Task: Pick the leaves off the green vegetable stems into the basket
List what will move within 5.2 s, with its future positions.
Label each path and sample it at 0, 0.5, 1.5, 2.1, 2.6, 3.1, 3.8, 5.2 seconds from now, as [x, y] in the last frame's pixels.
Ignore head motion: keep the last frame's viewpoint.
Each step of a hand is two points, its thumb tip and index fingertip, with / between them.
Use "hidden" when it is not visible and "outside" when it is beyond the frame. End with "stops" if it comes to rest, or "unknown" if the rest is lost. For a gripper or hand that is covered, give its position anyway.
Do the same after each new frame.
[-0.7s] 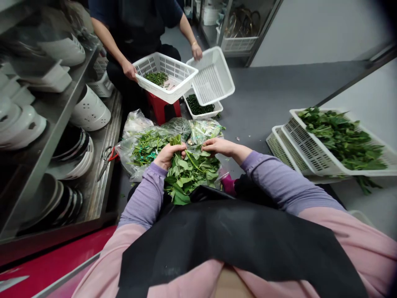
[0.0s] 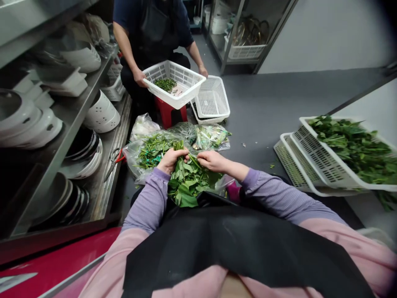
bunch of leafy green stems: [186, 176] [193, 175] [200, 172] [189, 172] [193, 168] [193, 178] [198, 177] [197, 172]
left hand: [232, 151]/[231, 151] [234, 150]/[233, 151] [237, 158]/[236, 155] [227, 142]/[233, 140] [235, 148]/[233, 147] [246, 154]/[246, 155] [244, 155]/[241, 157] [238, 154]/[234, 156]
right hand: [243, 160]/[245, 165] [251, 157]/[253, 160] [252, 148]/[255, 153] [241, 153]/[241, 152] [248, 143]/[248, 145] [247, 162]/[246, 166] [260, 152]/[257, 156] [245, 170]/[248, 171]

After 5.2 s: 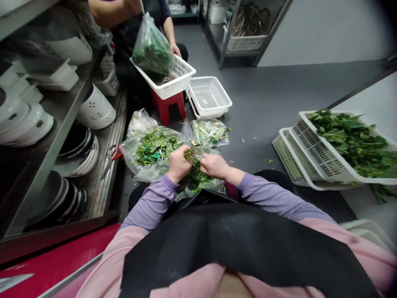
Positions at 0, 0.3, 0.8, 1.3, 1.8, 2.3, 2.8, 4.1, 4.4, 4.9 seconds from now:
bunch of leafy green stems: [195, 170] [159, 160] [193, 172] [189, 174] [190, 176] [191, 175] [159, 160] [194, 175] [194, 176] [192, 171]
left hand: [236, 150]/[232, 152] [202, 135]/[200, 137] [238, 143]/[241, 141] [234, 142]/[236, 142] [239, 148]/[237, 150] [239, 149]/[236, 152] [199, 136]/[196, 136] [242, 147]/[242, 145] [237, 145]/[235, 147] [228, 138]/[226, 140]
right hand: [244, 166]/[247, 167] [259, 150]/[258, 155] [233, 152]/[233, 151] [247, 151]/[244, 155] [246, 153]/[244, 153] [244, 155]/[243, 159] [262, 135]/[261, 136] [238, 152]/[238, 152] [242, 151]/[240, 148] [249, 162]/[247, 160]

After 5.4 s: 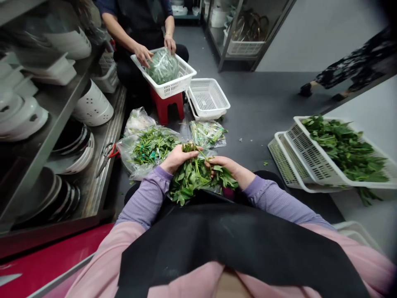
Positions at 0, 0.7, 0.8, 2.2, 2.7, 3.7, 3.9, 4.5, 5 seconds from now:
left hand: [243, 153]/[245, 151] [242, 148]/[240, 148] [239, 146]/[238, 147] [227, 141]/[230, 139] [235, 151]/[240, 143] [236, 148]/[235, 150] stops
right hand: [251, 161]/[251, 165] [254, 142]/[255, 147] [258, 141]/[259, 146] [247, 151]/[247, 149] [235, 152]/[235, 151] [242, 158]/[238, 159] [250, 145]/[249, 146] [245, 152]/[242, 150] [244, 155]/[243, 157]

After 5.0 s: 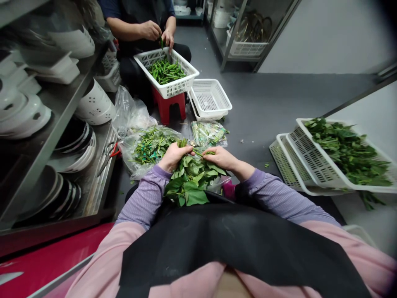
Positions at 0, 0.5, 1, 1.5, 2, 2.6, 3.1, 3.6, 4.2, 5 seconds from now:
bunch of leafy green stems: [189, 175] [188, 171] [173, 158] [195, 172] [197, 175] [171, 157] [182, 170] [175, 175] [165, 180] [173, 174]
handful of picked green leaves: hidden [223, 147] [233, 161] hidden hidden [223, 157] [219, 158] [213, 154] [180, 136] [201, 169]
left hand: [237, 146]/[235, 149] [232, 142]/[230, 146] [212, 132]/[213, 135] [238, 143]/[245, 142] [243, 144]/[250, 141] [226, 141]/[226, 141] [232, 146]/[231, 147] [219, 149]/[220, 148] [211, 146]/[213, 145] [217, 137]/[215, 139]
right hand: [247, 156]/[245, 158] [268, 137]/[269, 141] [272, 144]/[271, 148] [235, 152]/[233, 149] [236, 153]/[237, 151] [259, 141]/[258, 141] [254, 139]/[253, 143] [249, 132]/[251, 135] [219, 114]/[223, 116] [233, 157]/[229, 156]

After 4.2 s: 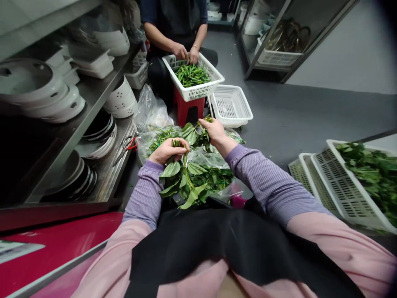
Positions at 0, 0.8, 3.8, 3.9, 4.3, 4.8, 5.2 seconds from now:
bunch of leafy green stems: [183, 176] [190, 171] hidden hidden [252, 141] [217, 170] [205, 176]
handful of picked green leaves: [200, 134] [217, 170] hidden hidden hidden hidden hidden
left hand: [231, 150]/[232, 149] [237, 142]/[234, 142] unknown
right hand: [241, 118]/[244, 120] [250, 164]/[245, 162] unknown

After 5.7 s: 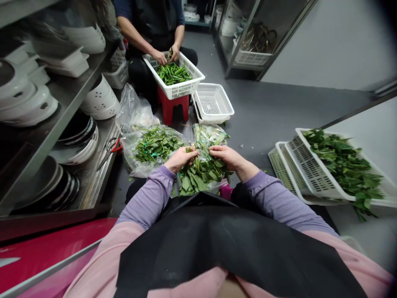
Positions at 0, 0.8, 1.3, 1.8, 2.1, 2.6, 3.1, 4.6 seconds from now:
left hand: [244, 150]/[242, 153] [240, 150]/[235, 156] [237, 146]/[236, 151] [240, 149]/[235, 153] [239, 147]/[233, 151] [238, 147]/[233, 151] [240, 148]/[235, 151] [243, 147]/[240, 149]
right hand: [251, 152]/[251, 151] [245, 155]/[247, 158] [250, 142]/[251, 141] [252, 158]/[255, 163] [259, 146]/[258, 150] [258, 160]/[257, 165] [265, 143]/[268, 147] [243, 159]/[241, 160]

